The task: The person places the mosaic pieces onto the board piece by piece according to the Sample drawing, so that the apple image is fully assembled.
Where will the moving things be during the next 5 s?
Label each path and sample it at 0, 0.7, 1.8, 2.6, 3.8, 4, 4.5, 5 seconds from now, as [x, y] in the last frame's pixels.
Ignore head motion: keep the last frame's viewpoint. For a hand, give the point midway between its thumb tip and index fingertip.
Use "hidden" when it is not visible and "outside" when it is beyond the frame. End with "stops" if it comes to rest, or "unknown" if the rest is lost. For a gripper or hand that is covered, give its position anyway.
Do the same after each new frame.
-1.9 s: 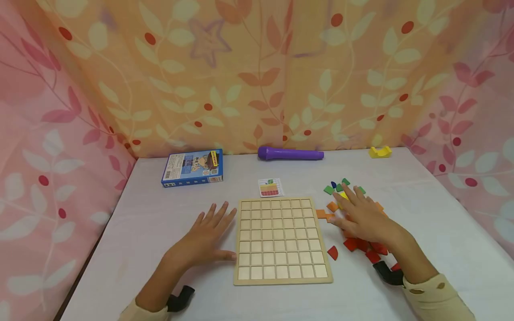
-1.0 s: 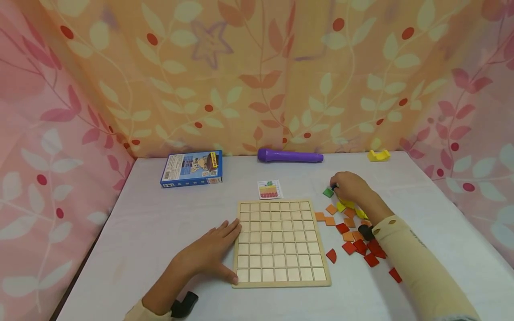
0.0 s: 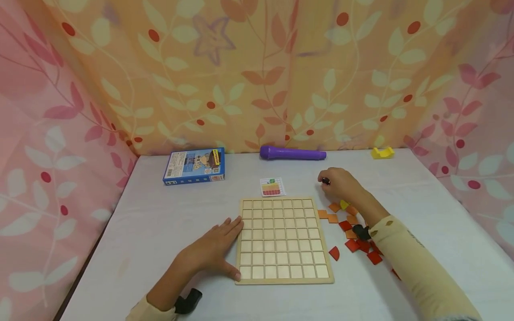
dark blue half-circle tile: [325, 181] [283, 197] [267, 213] stops
green square tile: [331, 190] [331, 190] [331, 190] [331, 190] [325, 190] [316, 189] [291, 200] [287, 203]
right hand: [321, 184] [281, 201] [266, 213] [336, 179] [322, 192] [314, 192] [289, 201] [285, 204]

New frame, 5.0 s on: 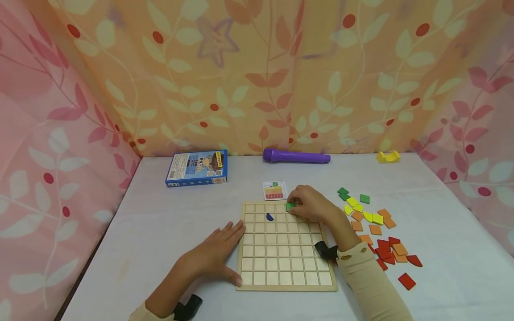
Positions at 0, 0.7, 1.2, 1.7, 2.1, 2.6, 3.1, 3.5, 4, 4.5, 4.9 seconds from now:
green quarter-circle tile: [343, 191] [336, 191] [332, 190] [325, 192] [323, 193] [305, 193] [285, 204] [281, 208] stops
right hand: [288, 208] [321, 190] [334, 194] [326, 194] [324, 195] [307, 195] [285, 206] [281, 210] [285, 206] [362, 195] [364, 200]

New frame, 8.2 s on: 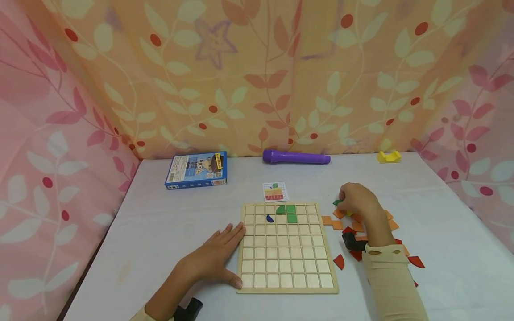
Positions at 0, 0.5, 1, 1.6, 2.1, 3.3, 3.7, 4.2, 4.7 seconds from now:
green square tile: [292, 218] [292, 218] [292, 218] [292, 218] [292, 218] [281, 219] stops
green quarter-circle tile: [337, 202] [324, 198] [313, 202] [305, 208] [297, 215] hidden hidden [292, 217] [290, 215]
right hand: [340, 207] [323, 203] [315, 204] [305, 209] [296, 218] [278, 215] [280, 215] [290, 214] [292, 213]

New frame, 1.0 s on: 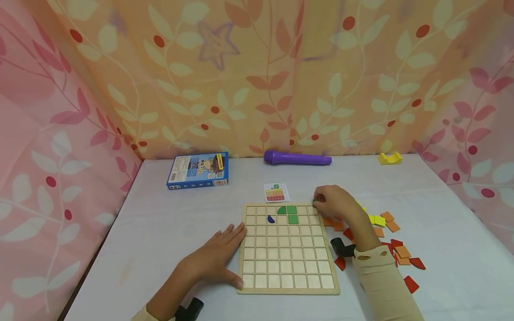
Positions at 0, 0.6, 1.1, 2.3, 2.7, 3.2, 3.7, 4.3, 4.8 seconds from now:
green square tile: [293, 219] [293, 219] [293, 219] [282, 219] stops
green quarter-circle tile: [314, 203] [306, 209] [298, 215] hidden hidden [293, 218] stops
right hand: [316, 205] [306, 210] [298, 219] [279, 216] [281, 215] [291, 215] [293, 214] [292, 219] [283, 222]

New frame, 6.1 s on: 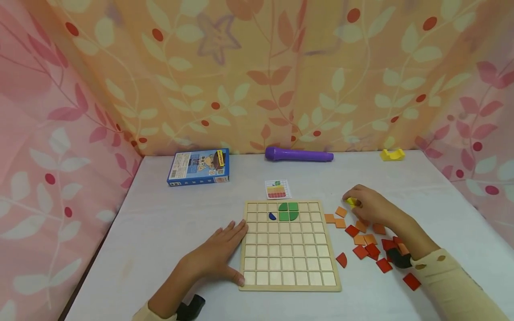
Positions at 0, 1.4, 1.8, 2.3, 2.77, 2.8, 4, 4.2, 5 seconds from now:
yellow square tile: hidden [350, 215] [351, 214] [337, 216] [314, 222] [312, 222] [253, 229] stops
right hand: [347, 208] [347, 220] [351, 218] [339, 221] [317, 225] [315, 226] [254, 232] [253, 231] [255, 239]

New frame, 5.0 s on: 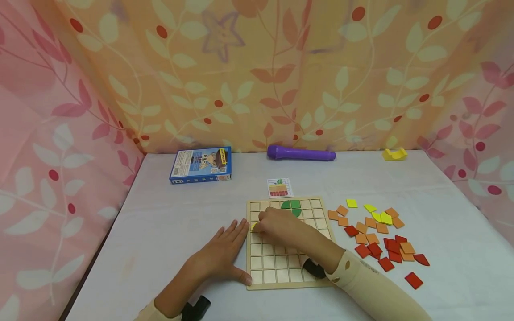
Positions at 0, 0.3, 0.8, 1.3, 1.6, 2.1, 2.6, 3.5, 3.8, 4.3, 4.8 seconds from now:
yellow square tile: [352, 203] [352, 203] [352, 203] [348, 199] [342, 198] [323, 200] [300, 212] [267, 225] stops
right hand: [257, 237] [280, 229] [349, 200] [353, 205] [348, 204] [329, 205] [307, 216] [272, 229] [271, 229] [294, 226] [366, 208]

